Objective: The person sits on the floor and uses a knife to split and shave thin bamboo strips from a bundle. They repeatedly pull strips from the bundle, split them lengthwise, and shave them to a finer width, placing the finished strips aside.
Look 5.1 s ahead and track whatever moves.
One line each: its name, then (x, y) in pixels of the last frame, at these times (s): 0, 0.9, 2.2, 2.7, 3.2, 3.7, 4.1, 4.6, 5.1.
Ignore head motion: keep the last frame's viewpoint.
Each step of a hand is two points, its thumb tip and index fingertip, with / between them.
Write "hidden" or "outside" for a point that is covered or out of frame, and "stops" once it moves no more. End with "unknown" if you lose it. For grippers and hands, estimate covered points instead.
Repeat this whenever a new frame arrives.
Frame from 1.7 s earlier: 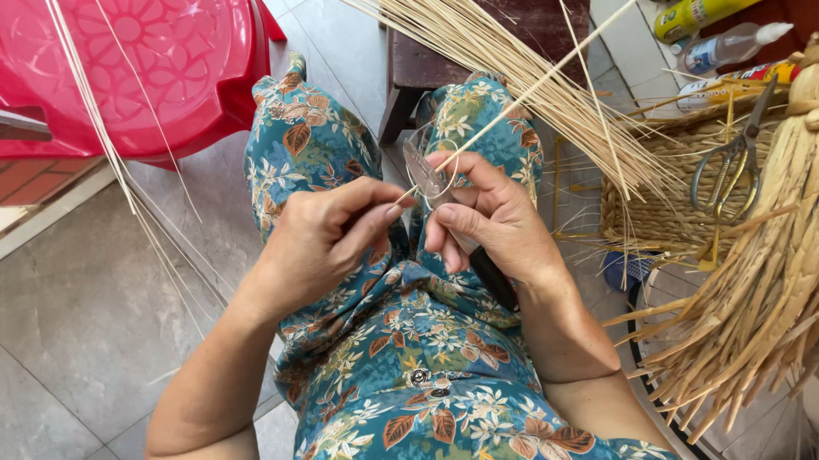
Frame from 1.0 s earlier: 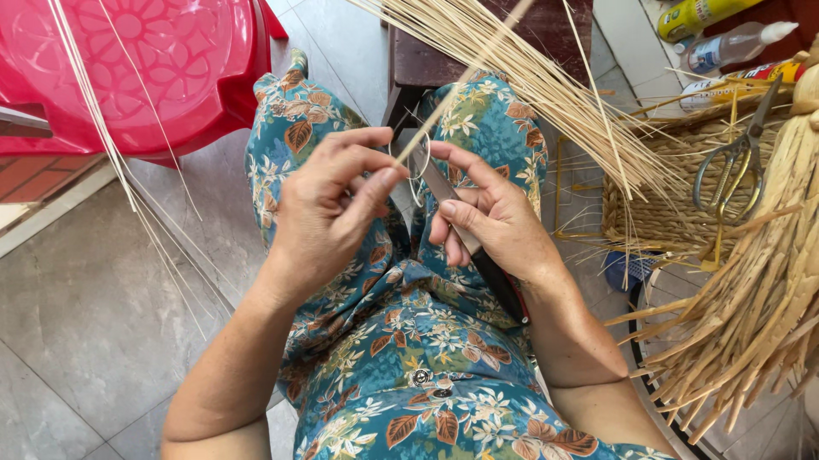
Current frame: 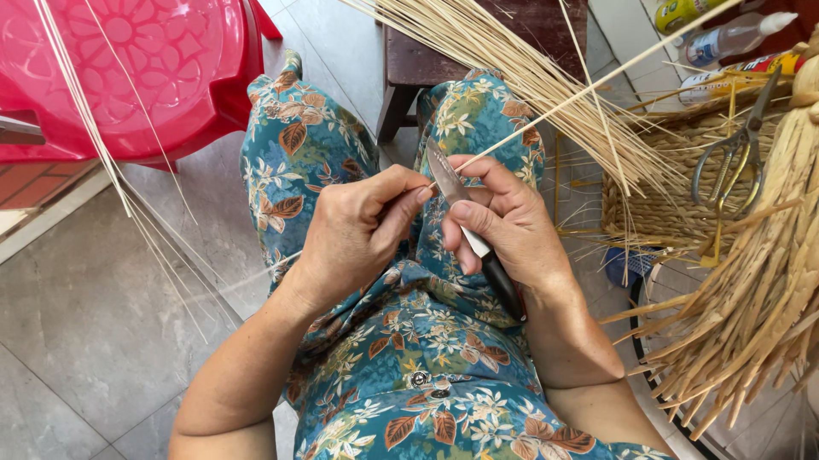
black-handled knife: (475, 235) (471, 243) (496, 226) (484, 236) (493, 233) (548, 195) (540, 201) (524, 209) (500, 225)
thin bamboo strip: (550, 112) (540, 125) (540, 112) (542, 126) (540, 123) (524, 139) (521, 142) (522, 136) (541, 116)
left hand: (423, 193)/(427, 190) (395, 220)/(398, 214) (399, 220)/(411, 207) (403, 218)/(409, 212) (405, 223)/(406, 218) (377, 228)/(381, 223) (372, 227)/(376, 223) (372, 229)/(377, 226) (411, 219)/(414, 215)
right hand: (457, 205)/(445, 165) (454, 216)/(441, 180) (482, 190)/(478, 153) (472, 204)/(461, 170) (477, 197)/(467, 166) (538, 156)/(527, 129) (527, 160)/(514, 133) (509, 173)/(495, 147) (488, 188)/(478, 162)

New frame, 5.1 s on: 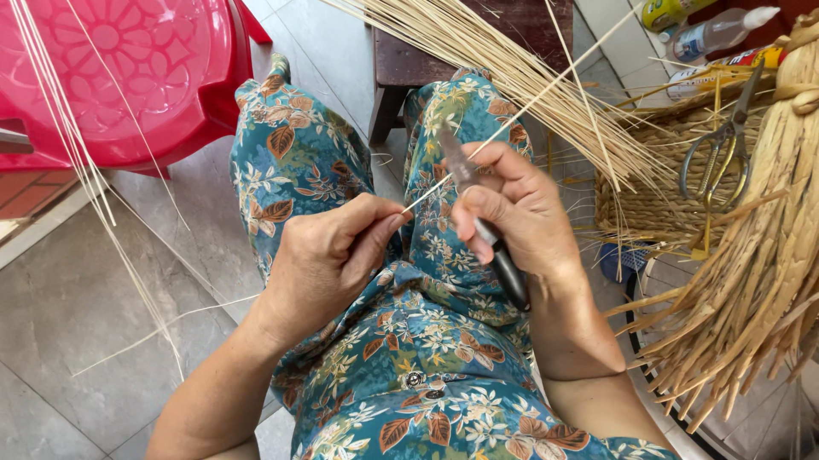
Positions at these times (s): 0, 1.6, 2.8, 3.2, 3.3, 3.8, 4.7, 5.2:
black-handled knife: (484, 225) (522, 180) (425, 189) (428, 190) (436, 188) (473, 171) (606, 78) (555, 131)
thin bamboo strip: (518, 115) (463, 102) (108, 231) hidden hidden hidden hidden hidden
thin bamboo strip: (580, 87) (580, 87) (580, 87) (580, 87) (580, 87) (580, 87) outside hidden
left hand: (393, 224)/(397, 219) (361, 197)/(369, 196) outside unknown
right hand: (470, 188)/(459, 163) (532, 137)/(534, 71) (427, 137)/(410, 113) (435, 146)/(416, 121) (441, 145)/(421, 120) (486, 128)/(465, 102) (576, 74)/(587, 77) (508, 122)/(523, 113)

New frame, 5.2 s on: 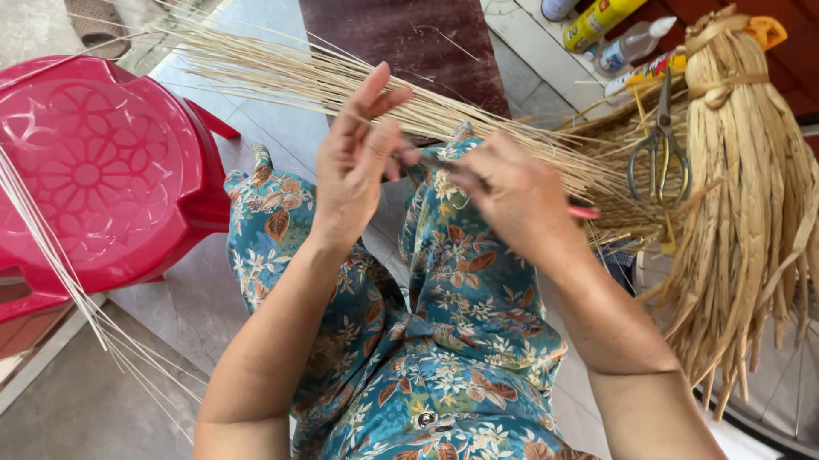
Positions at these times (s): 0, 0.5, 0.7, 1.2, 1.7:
black-handled knife: (496, 187) (530, 127) (476, 93) (509, 90) (509, 90)
right hand: (459, 179)/(470, 168) (489, 96)/(486, 96) (448, 69)/(457, 49) (632, 167)/(659, 137) (631, 192)/(655, 145)

